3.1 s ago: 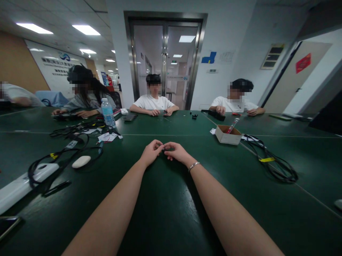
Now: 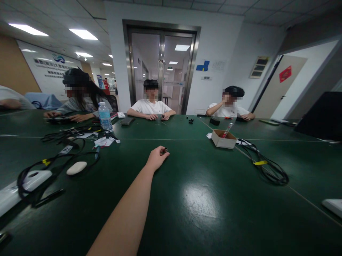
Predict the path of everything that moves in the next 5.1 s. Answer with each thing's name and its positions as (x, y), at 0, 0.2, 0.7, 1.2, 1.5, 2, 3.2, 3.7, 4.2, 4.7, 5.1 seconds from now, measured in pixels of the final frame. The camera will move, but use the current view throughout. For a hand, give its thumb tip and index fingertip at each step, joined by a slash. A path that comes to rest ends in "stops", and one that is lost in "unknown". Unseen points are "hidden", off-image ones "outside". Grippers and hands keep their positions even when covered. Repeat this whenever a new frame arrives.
left hand: (169, 153)/(168, 151) (169, 153)/(168, 152) (167, 147)/(165, 145) (167, 147)/(165, 145) (169, 148)/(167, 147) (166, 149)/(165, 151) (164, 146)/(163, 156) (162, 145)/(162, 156) (163, 145)/(162, 155) (163, 147)/(163, 150) (163, 147)/(165, 149)

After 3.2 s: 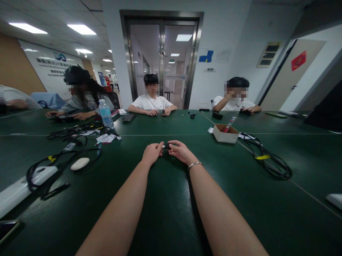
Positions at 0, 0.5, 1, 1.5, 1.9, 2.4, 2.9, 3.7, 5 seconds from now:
left hand: (163, 142)/(162, 152) (161, 141)/(161, 152) (162, 141)/(161, 151) (162, 143)/(162, 146) stops

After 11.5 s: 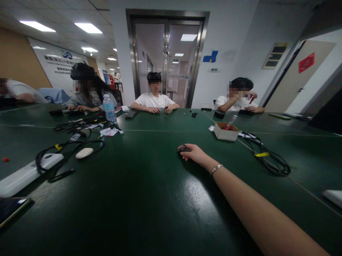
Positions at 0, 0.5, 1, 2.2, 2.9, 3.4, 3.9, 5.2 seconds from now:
small black clip with metal parts: (183, 149) (165, 139) (164, 140) stops
right hand: (181, 154)/(178, 150) (161, 142)/(162, 140) (159, 143)/(161, 143) (164, 142)/(164, 138) (166, 141)/(165, 137) (165, 141)/(165, 137) (166, 142)/(165, 137) (165, 138)/(165, 138)

